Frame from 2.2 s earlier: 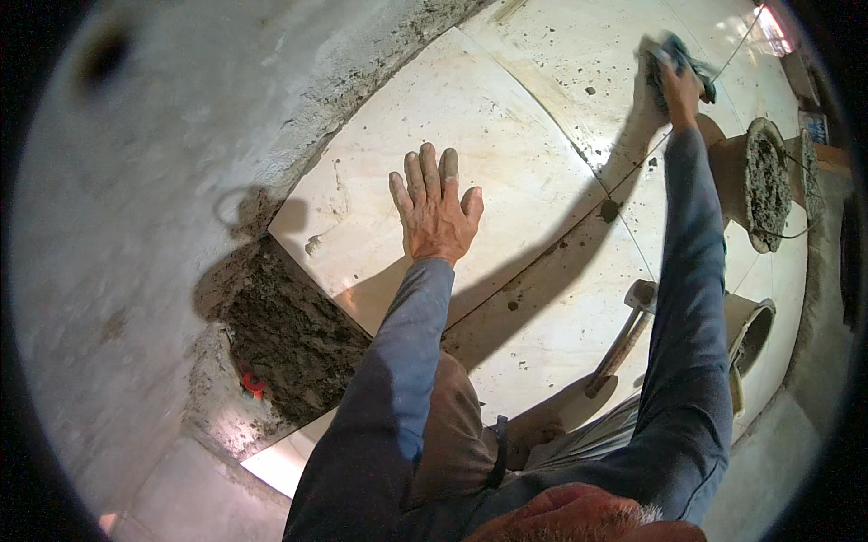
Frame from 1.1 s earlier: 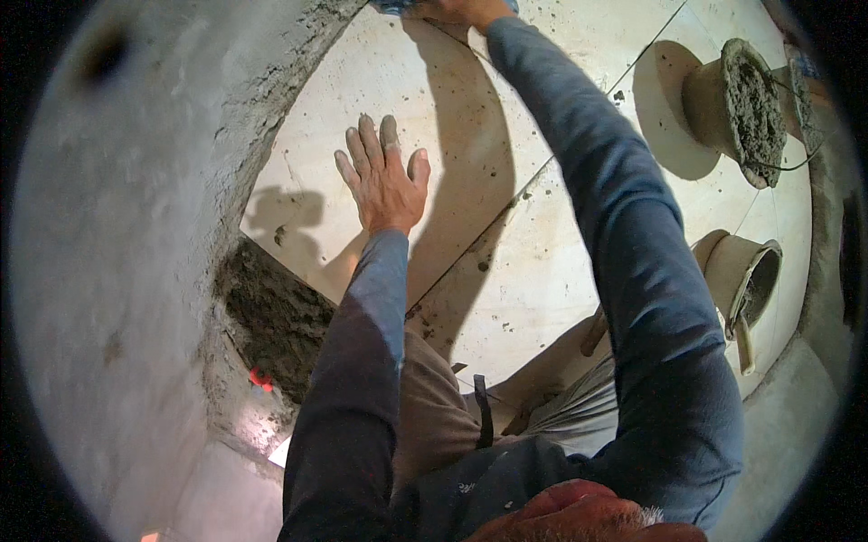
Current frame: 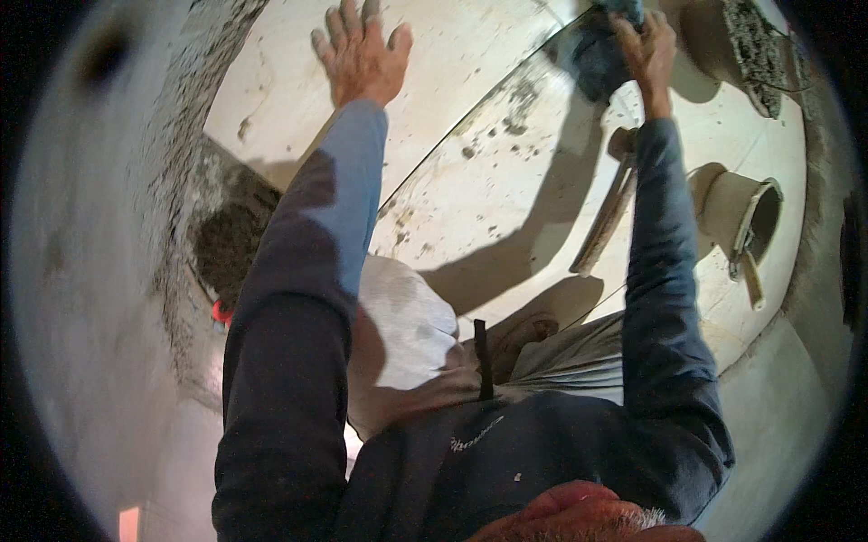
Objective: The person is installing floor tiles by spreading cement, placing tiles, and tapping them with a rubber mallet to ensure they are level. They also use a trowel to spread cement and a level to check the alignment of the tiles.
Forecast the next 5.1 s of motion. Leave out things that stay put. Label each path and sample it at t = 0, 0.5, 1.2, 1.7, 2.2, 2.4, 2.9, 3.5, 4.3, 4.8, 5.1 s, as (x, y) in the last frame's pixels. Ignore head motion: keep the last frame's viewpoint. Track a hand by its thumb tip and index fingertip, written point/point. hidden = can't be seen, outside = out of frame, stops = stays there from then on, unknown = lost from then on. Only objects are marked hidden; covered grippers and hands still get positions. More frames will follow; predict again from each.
blue cloth rag: (601, 51) (449, 168) (336, 326) (520, 293) stops
cement trowel with wooden handle: (747, 267) (747, 267) (747, 267) (747, 267) (747, 267) (747, 267) (559, 186) (238, 142) (367, 189) (340, 205) (297, 179)
left hand: (404, 30)/outside (371, 46)/(351, 19) (297, 351)/(282, 344) (305, 326)/(295, 327) (273, 296)/(260, 302) (264, 289)/(252, 299) (277, 352)/(274, 370) (279, 343)/(282, 363) stops
right hand: (605, 29)/(615, 14) (455, 136)/(472, 114) (365, 268)/(367, 251) (774, 165)/(772, 150) (742, 251)/(740, 250) (750, 268)/(754, 265) (722, 267)/(739, 237) (264, 144)/(273, 126) (419, 252)/(399, 223) (363, 243)/(356, 220) (328, 208)/(330, 189)

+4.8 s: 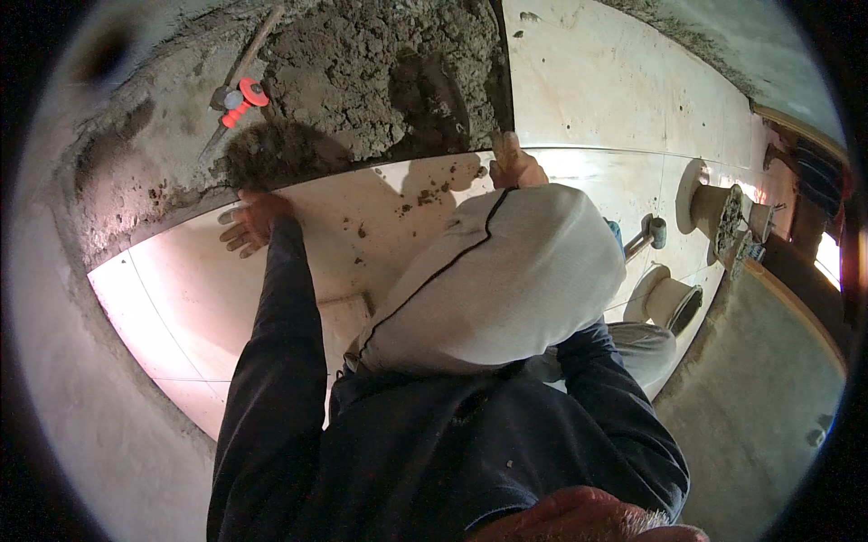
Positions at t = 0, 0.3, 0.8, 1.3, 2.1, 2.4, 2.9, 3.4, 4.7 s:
cement trowel with wooden handle: (500, 119) (501, 73) (493, 42) (491, 32) (305, 79) (490, 87) (509, 95) (676, 219) (680, 333)
chisel with orange hand guard: (245, 100) (245, 100) (245, 100) (245, 100) (245, 100) (245, 100) (245, 100) (233, 111) (517, 21)
steel hammer with wooden handle: (229, 92) (229, 92) (229, 92) (229, 92) (229, 92) (229, 92) (229, 92) hidden outside
left hand: (242, 187)/(220, 217) (244, 183)/(222, 213) (245, 185)/(222, 214) (242, 189)/(219, 218) (246, 180)/(221, 208) (249, 186)/(225, 215) (254, 147)/(228, 141) (228, 110)/(226, 90) outside
right hand: (499, 157)/(513, 138) (507, 112)/(520, 104) (515, 79)/(524, 67) (516, 64)/(521, 58) (344, 112)/(336, 86) (492, 119)/(501, 119) (501, 149)/(509, 115) (669, 222)/(667, 224) (688, 102)/(690, 82)

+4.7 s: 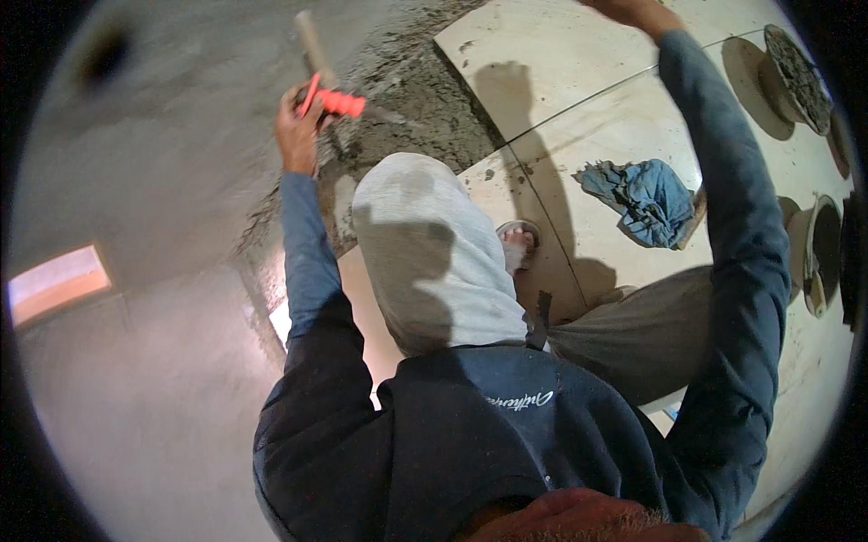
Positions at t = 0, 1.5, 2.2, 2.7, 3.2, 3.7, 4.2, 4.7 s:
chisel with orange hand guard: (330, 102) (414, 61) (408, 58) (407, 61) (404, 57) (406, 61) (399, 56) (409, 80)
steel hammer with wooden handle: (323, 75) outside (427, 4) outside outside (449, 44) outside outside
left hand: (315, 104)/(305, 93) (427, 63)/(414, 51) (419, 62)/(402, 49) (420, 61)/(404, 51) (414, 55)/(405, 50) (409, 50)/(400, 48) (405, 52)/(399, 51) (420, 76)/(406, 68)
right hand: outside (453, 33)/(459, 43) (394, 57)/(402, 69) (364, 35)/(382, 57) (412, 53)/(423, 63) (436, 78)/(441, 85) (390, 34)/(396, 32) (374, 44)/(383, 52)

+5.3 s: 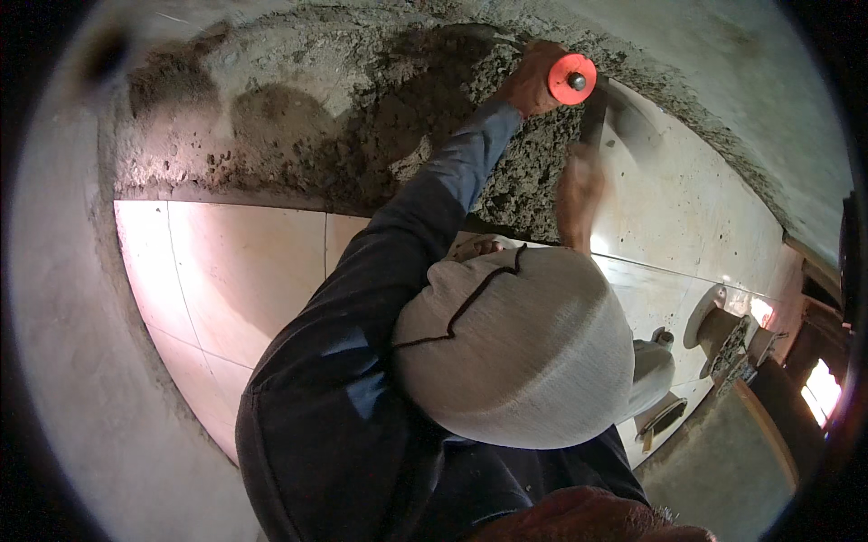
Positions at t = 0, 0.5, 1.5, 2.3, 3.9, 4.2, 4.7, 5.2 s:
chisel with orange hand guard: (571, 79) (537, 50) (549, 54) (544, 43) (534, 44) (541, 40) (518, 68) (528, 64)
steel hammer with wooden handle: (624, 119) (803, 406) (702, 210) (603, 94) hidden (572, 76) (683, 179) (556, 102)
left hand: (576, 101)/(578, 77) (558, 64)/(553, 35) (556, 63)/(554, 38) (557, 61)/(551, 37) (550, 55)/(540, 30) (548, 63)/(538, 49) (530, 79)/(529, 59) (538, 67)/(534, 45)
right hand: (608, 168)/(597, 169) (772, 218)/(725, 204) (606, 151)/(600, 152) (572, 137)/(576, 130) (813, 237)/(813, 227) (559, 137)/(561, 138) (631, 214)/(624, 215) (539, 153)/(543, 144)

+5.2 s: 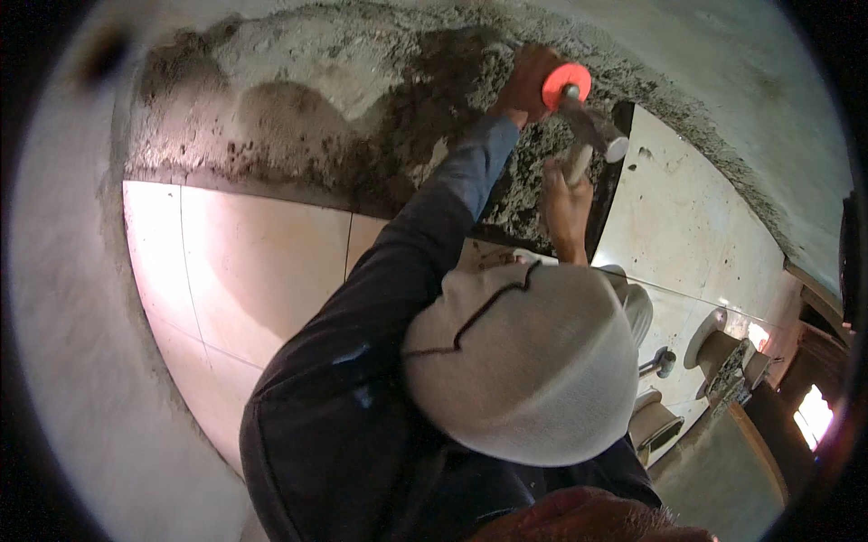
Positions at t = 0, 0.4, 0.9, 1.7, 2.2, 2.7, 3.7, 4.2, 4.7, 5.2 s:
chisel with orange hand guard: (566, 88) (564, 80) (555, 56) (543, 97) (532, 97) (548, 76) (526, 103) (595, 128) (593, 134) (605, 107)
steel hammer with wooden handle: (593, 129) (686, 146) (813, 201) (707, 204) (567, 131) (698, 225) (613, 168) (726, 252) (620, 165) (723, 332)
left hand: (575, 93)/(573, 71) (576, 89)/(571, 66) (568, 76)/(561, 48) (547, 104)/(551, 81) (535, 106)/(545, 77) (542, 89)/(542, 61) (512, 114)/(521, 79) (597, 137)/(603, 123) (594, 143)/(602, 123) (602, 125)/(615, 94)
right hand: (573, 176)/(576, 168) (785, 222)/(787, 206) (732, 203)/(721, 199) (639, 217)/(638, 229) (539, 171)/(538, 173) (593, 153)/(585, 153) (563, 200)/(565, 212) (663, 269)/(661, 265) (581, 197)/(578, 198) (684, 213)/(676, 197)

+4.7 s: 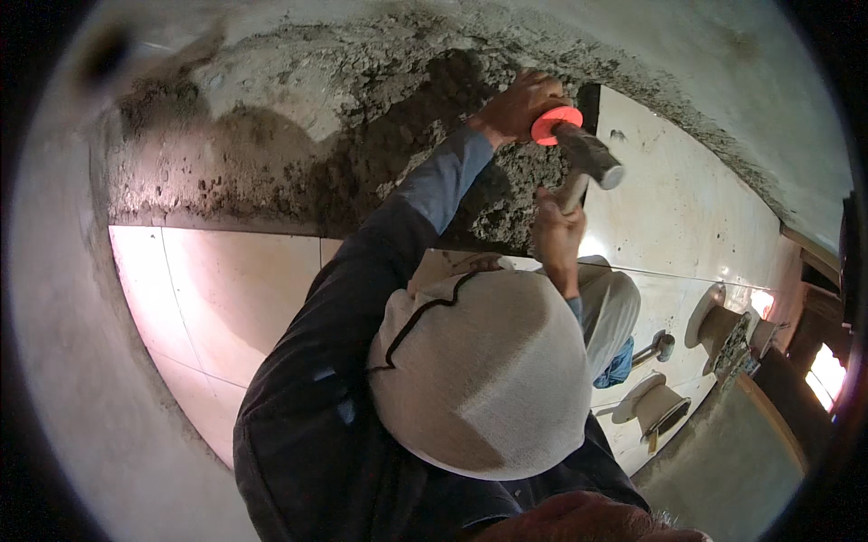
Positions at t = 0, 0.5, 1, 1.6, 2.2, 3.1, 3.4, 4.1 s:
chisel with orange hand guard: (556, 125) (566, 94) (555, 90) (535, 78) (548, 87) (587, 134) (583, 114) (580, 104)
steel hammer with wooden handle: (587, 156) (709, 332) hidden (762, 308) (690, 187) (709, 230) (782, 424) (776, 479)
left hand: (558, 134)/(565, 112) (565, 114)/(574, 79) (555, 102)/(561, 75) (555, 94)/(556, 68) (560, 92)/(556, 70) (588, 139)/(598, 121) (584, 120)/(589, 104) (584, 114)/(588, 92)
right hand: (547, 194)/(546, 195) (657, 205)/(648, 187) (804, 274)/(790, 270) (773, 243)/(772, 232) (614, 229)/(609, 227) (652, 260)/(648, 250) (748, 324)/(734, 293) (789, 282)/(790, 271)

